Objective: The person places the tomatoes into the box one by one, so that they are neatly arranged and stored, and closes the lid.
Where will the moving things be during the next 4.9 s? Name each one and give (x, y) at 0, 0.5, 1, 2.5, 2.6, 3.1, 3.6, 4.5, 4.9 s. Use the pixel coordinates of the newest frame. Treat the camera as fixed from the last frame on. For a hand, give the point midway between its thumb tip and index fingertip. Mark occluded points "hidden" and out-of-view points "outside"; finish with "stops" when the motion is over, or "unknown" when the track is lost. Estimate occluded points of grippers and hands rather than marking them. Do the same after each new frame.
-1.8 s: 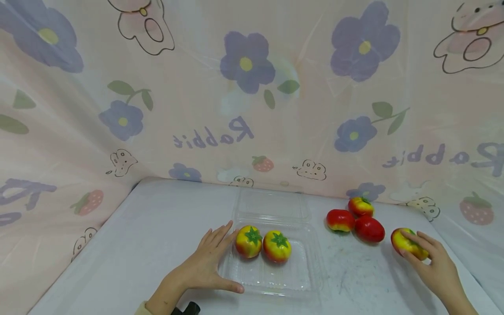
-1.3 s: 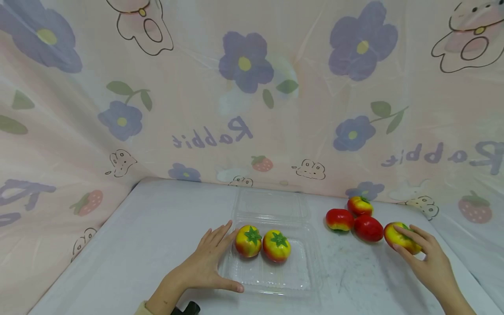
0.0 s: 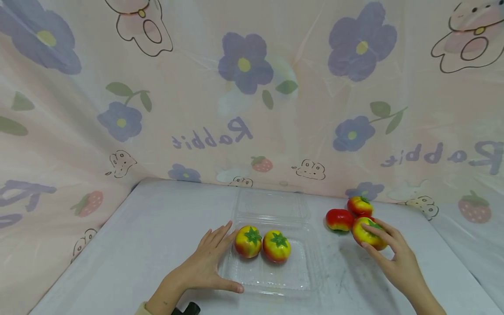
yellow-red tomato with green stem: (369, 233) (356, 234) (345, 236) (321, 235) (319, 234) (308, 234) (301, 236) stops
right hand: (367, 234) (352, 237) (342, 240) (316, 239) (315, 240) (303, 241) (296, 244) (297, 243) (306, 241)

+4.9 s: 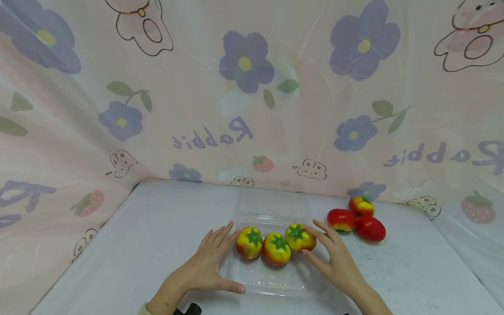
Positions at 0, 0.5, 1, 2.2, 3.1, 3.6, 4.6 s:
right hand: (307, 241) (322, 237) (333, 231) (341, 222) stops

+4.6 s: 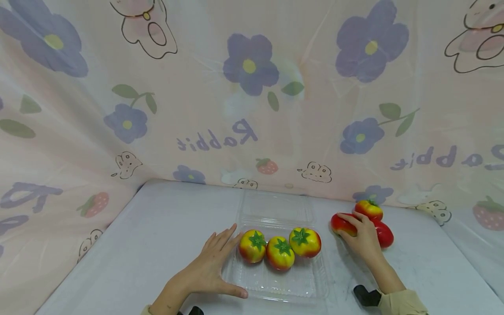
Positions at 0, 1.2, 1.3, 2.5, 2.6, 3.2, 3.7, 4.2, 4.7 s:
red tomato with yellow top: (346, 225) (347, 224) (347, 223) (344, 218) (344, 218) (336, 215) (328, 217) (321, 221) (315, 225)
right hand: (344, 227) (345, 226) (346, 225) (344, 221) (343, 221) (336, 220) (328, 222) (322, 227) (314, 232)

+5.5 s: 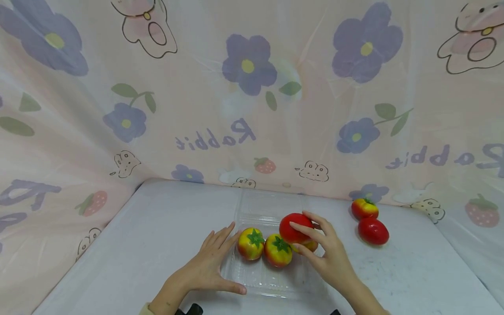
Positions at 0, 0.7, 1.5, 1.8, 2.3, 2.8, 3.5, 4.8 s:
red tomato with yellow top: (296, 228) (283, 239) (271, 252) (266, 258) (259, 265) (256, 269) stops
right hand: (296, 237) (282, 249) (269, 262) (264, 266) (258, 273) (254, 275) (254, 270) (287, 250)

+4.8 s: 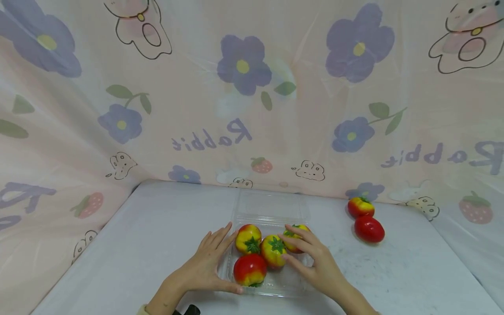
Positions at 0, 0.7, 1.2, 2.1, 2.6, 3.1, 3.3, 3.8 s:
right hand: (283, 249) (298, 244) (309, 240) (323, 237) (331, 235) (339, 233) (342, 232) (348, 231)

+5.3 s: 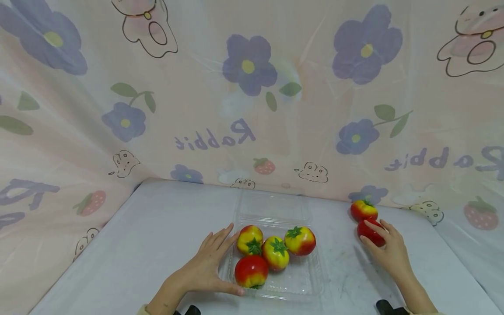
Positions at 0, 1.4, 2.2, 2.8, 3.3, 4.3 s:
red tomato: (372, 232) (372, 233) (369, 232) (365, 229) (361, 227) (351, 225)
right hand: (368, 232) (372, 233) (369, 233) (365, 231) (362, 230) (353, 229)

